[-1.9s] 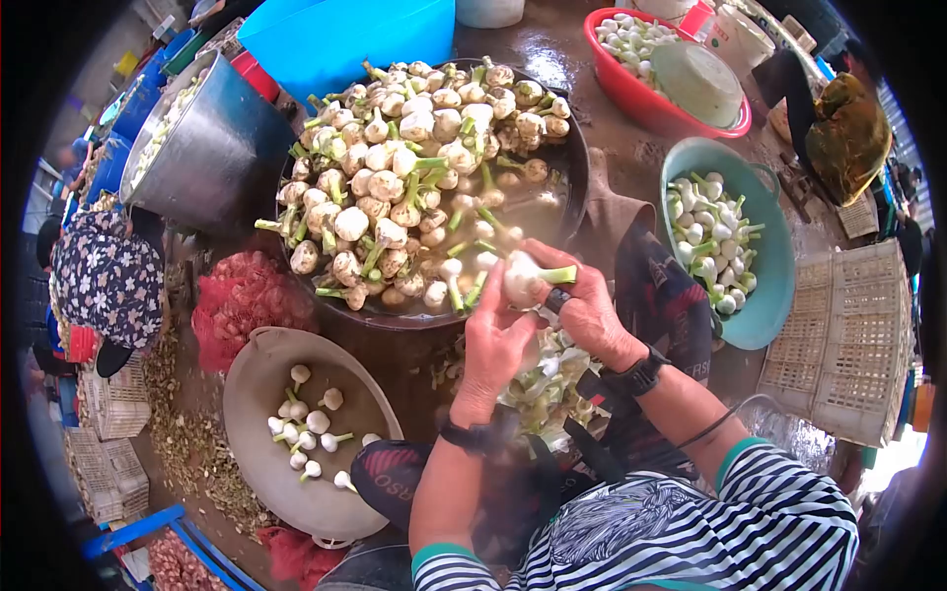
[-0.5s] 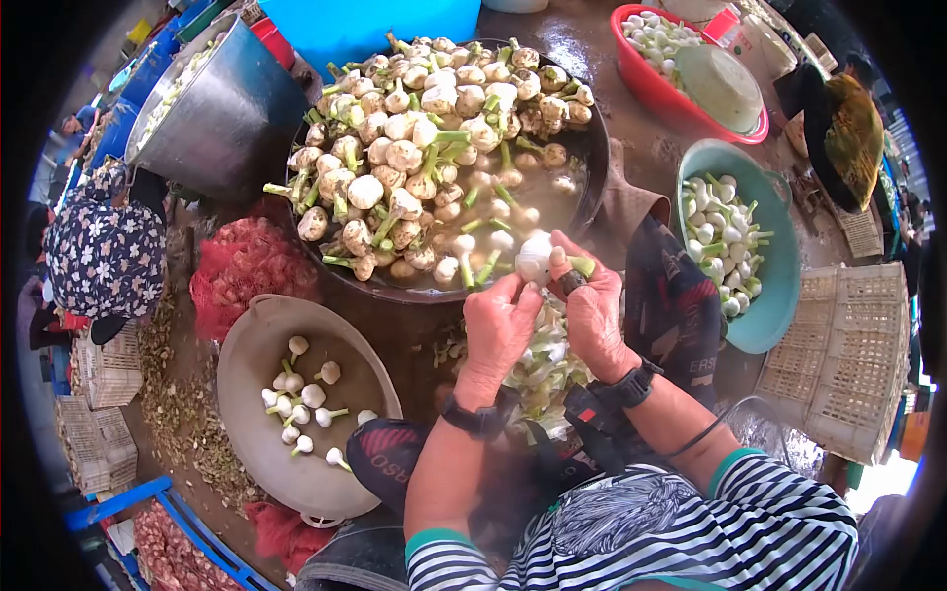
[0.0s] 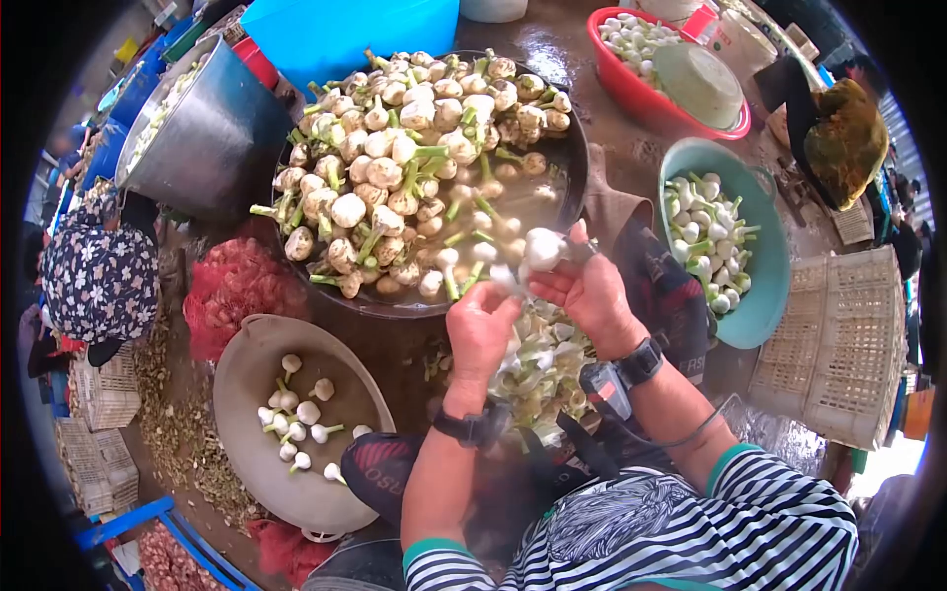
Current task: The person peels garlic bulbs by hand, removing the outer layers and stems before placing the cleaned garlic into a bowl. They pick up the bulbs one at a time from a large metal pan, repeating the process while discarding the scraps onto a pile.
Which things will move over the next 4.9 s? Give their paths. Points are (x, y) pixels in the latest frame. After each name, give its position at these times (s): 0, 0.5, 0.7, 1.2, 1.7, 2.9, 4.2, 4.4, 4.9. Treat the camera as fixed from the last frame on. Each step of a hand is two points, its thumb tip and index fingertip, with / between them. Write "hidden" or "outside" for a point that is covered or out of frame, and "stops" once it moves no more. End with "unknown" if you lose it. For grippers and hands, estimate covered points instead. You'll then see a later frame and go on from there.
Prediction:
garlic bulb with green stem: (543, 248) (497, 273) (518, 261) (257, 458) hidden hidden hidden hidden hidden
garlic bulb with green stem: hidden hidden hidden hidden hidden hidden (479, 245) (489, 250) (508, 253)
small dark-handled knife: (579, 251) (540, 283) (566, 265) (416, 372) (569, 310) hidden hidden (522, 226) (544, 244)
left hand: (519, 295)/(513, 296) (487, 287)/(484, 292) (464, 289)/(478, 293) (514, 302)/(514, 300) (502, 288)/(512, 277) (508, 280)/(516, 282) (502, 253)/(465, 233) (513, 252)/(473, 235) (536, 263)/(494, 241)
right hand: (581, 225)/(545, 239) (529, 264)/(512, 274) (563, 243)/(529, 257) (390, 383)/(369, 301) (544, 307)/(533, 277) (609, 188)/(596, 158) (495, 221)/(498, 228) (514, 209)/(513, 233) (536, 227)/(528, 240)

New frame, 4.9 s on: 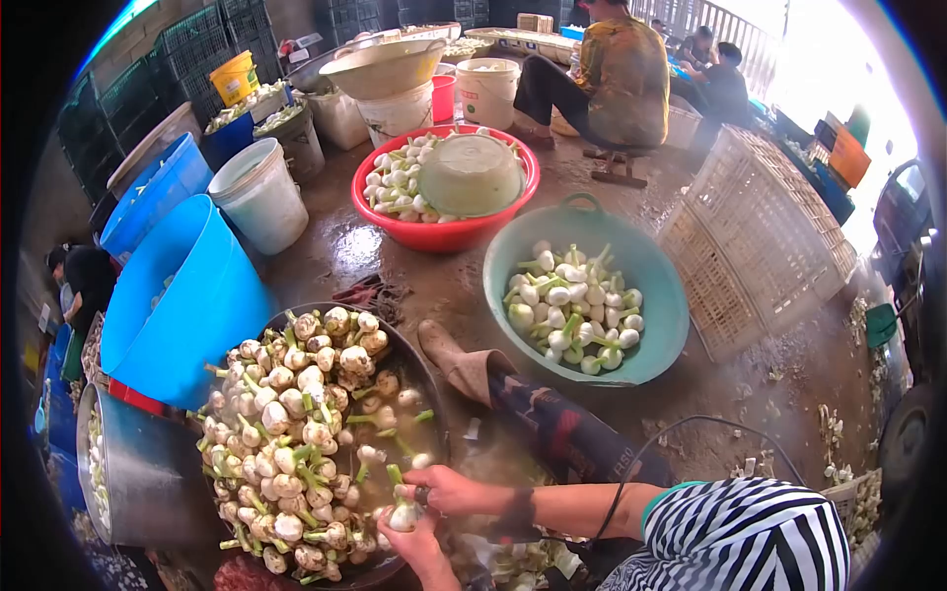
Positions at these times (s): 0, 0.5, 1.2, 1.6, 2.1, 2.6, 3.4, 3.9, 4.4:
garlic bulb with green stem: (404, 516) (404, 529) (396, 554) (405, 570) (403, 551) (411, 559) (386, 563) (405, 551) (434, 538)
small dark-handled knife: (422, 495) (426, 504) (421, 530) (430, 529) (441, 529) (441, 545) (475, 549) (437, 536) (463, 544)
left hand: (430, 505)/(392, 504) (410, 528)/(402, 511) (404, 542)/(383, 535) (402, 578)/(386, 545) (412, 555)/(380, 532) (385, 557)/(395, 538) (355, 572)/(374, 543) (381, 553)/(396, 532) (420, 538)/(427, 519)
right hand: (403, 494)/(410, 497) (408, 507)/(401, 505) (404, 536)/(388, 527) (438, 466)/(421, 466) (417, 538)/(408, 528) (439, 545)/(425, 543) (465, 549)/(435, 532) (424, 534)/(414, 535) (457, 545)/(415, 525)

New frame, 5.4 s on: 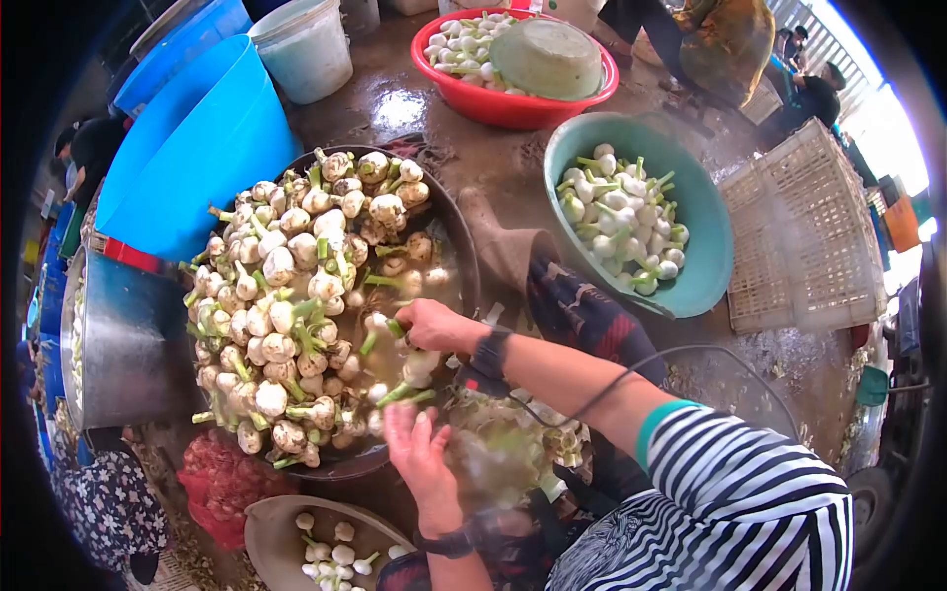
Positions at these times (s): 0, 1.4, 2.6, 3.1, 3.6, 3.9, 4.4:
garlic bulb with green stem: (379, 325) (446, 406) (422, 442) (452, 437) (451, 442) (436, 444) outside
peeled white garlic bulb: hidden hidden hidden hidden (645, 243) (598, 204) hidden
small dark-handled knife: (397, 327) hidden (528, 377) hidden hidden hidden (402, 569)
left hand: (419, 418)/(397, 403) (406, 407)/(437, 392) (393, 426)/(411, 407) (432, 411)/(445, 397) (431, 418)/(443, 401) (407, 433)/(421, 411) outside
right hand: (406, 345)/(399, 340) (480, 413)/(490, 413) (511, 385)/(495, 373) (624, 198)/(627, 195) (642, 238)/(643, 241) (614, 196)/(594, 199) (392, 581)/(362, 563)

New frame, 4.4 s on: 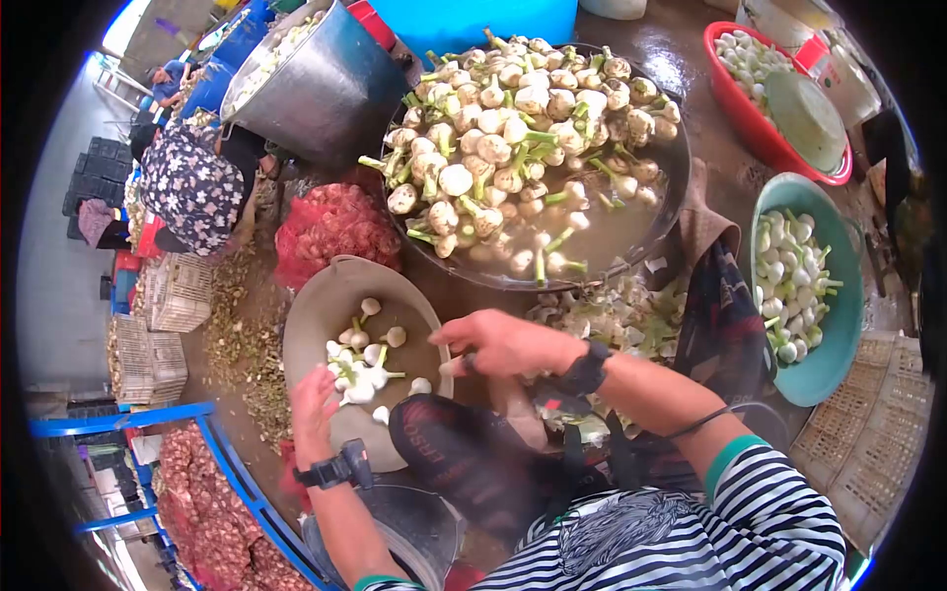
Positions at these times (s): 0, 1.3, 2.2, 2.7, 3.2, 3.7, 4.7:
garlic bulb with green stem: hidden hidden (529, 263) (536, 257) (556, 260) (554, 302) (562, 246)
small dark-handled knife: (468, 363) hidden hidden hidden hidden (604, 267) (607, 256)
left hand: (316, 358)/(327, 356) (555, 262)/(538, 241) (529, 248)/(535, 258) (502, 252)/(531, 245) (530, 251)/(551, 237) (580, 317)/(583, 266) (497, 249)/(520, 242)
right hand: (451, 366)/(437, 336) (561, 263)/(553, 240) (592, 239)/(592, 210) (637, 280)/(639, 283) (598, 273)/(565, 248) (600, 259)/(587, 249) (585, 233)/(566, 225)

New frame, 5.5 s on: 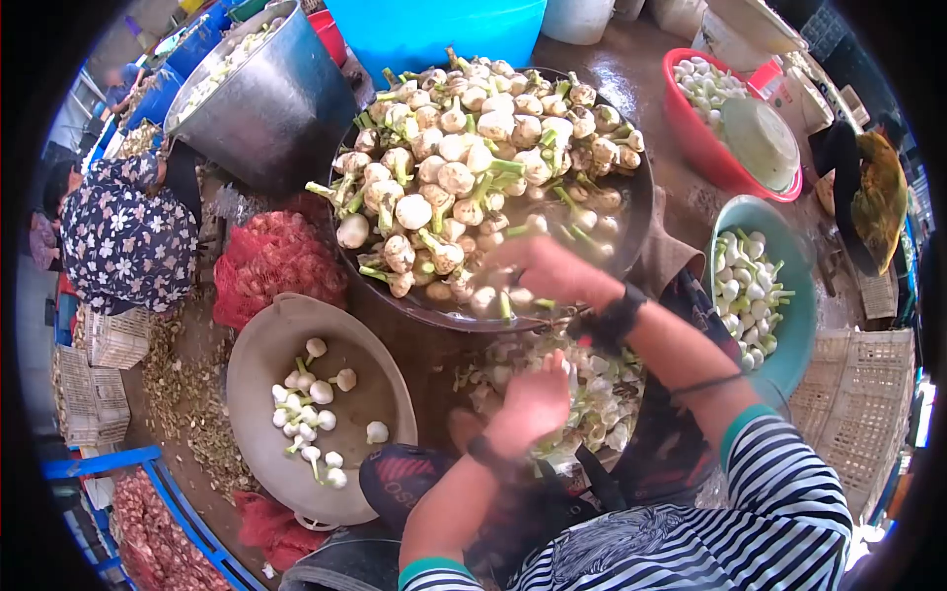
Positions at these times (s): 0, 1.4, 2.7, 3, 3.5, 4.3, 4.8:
garlic bulb with green stem: hidden (546, 299) (555, 342) (554, 333) (559, 375) (578, 359) (594, 382)
left hand: (560, 388)/(555, 374) (549, 333)/(533, 317) (550, 374)/(536, 359) (545, 384)/(548, 367) (563, 401)/(546, 325) (570, 357)/(585, 320) (593, 399)/(596, 351)
right hand: (502, 280)/(488, 266) (561, 295)/(546, 273) (581, 300)/(563, 284) (582, 339)/(565, 310) (599, 295)/(583, 289) (615, 370)/(600, 350) (586, 302)/(586, 290)

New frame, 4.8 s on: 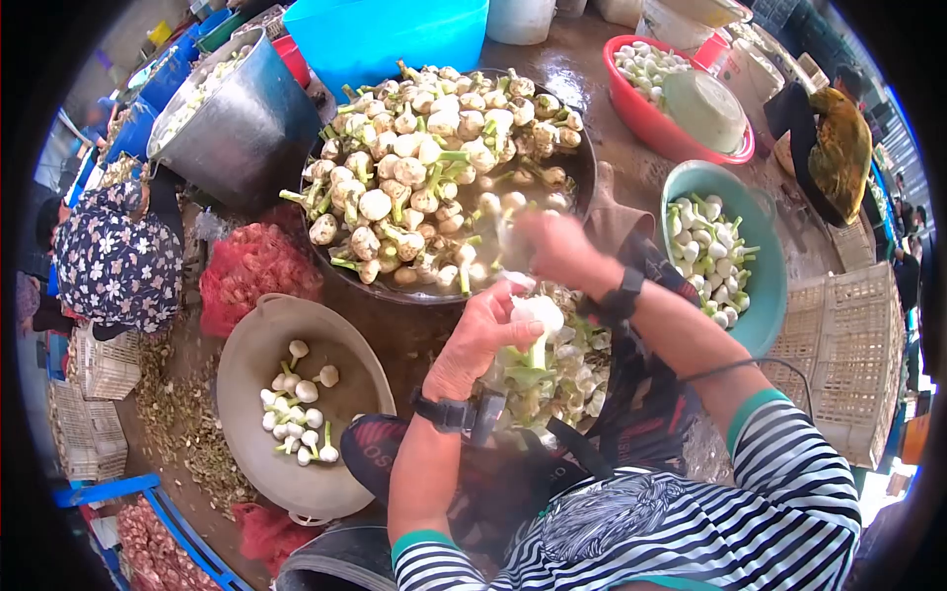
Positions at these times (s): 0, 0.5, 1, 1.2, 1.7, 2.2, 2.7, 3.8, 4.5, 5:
garlic bulb with green stem: (539, 316) (519, 285) (556, 224) (569, 214) hidden hidden hidden hidden hidden hidden
garlic bulb with green stem: hidden hidden hidden hidden hidden (487, 216) (475, 260) (494, 259) (469, 250) (505, 282)
small dark-handled knife: (553, 295) (554, 285) (587, 222) (595, 206) (570, 219) (541, 234) (510, 250) (540, 248) (514, 261) (523, 246)
left hand: (537, 328)/(538, 290) (477, 269)/(494, 278) (517, 305)/(501, 322) (538, 309)/(534, 315) (527, 292)/(524, 302) (497, 256)/(469, 244) (502, 265)/(459, 240) (488, 261)/(491, 249) (449, 257)/(458, 224) (505, 280)/(505, 249)
right hand: (529, 255)/(528, 245) (528, 280)/(512, 249) (569, 212)/(548, 202) (566, 214)/(555, 196) (485, 226)/(465, 218) (494, 199)/(488, 204) (489, 236)/(486, 228) (525, 221)/(506, 214) (515, 252)/(492, 232) (523, 240)/(512, 226)

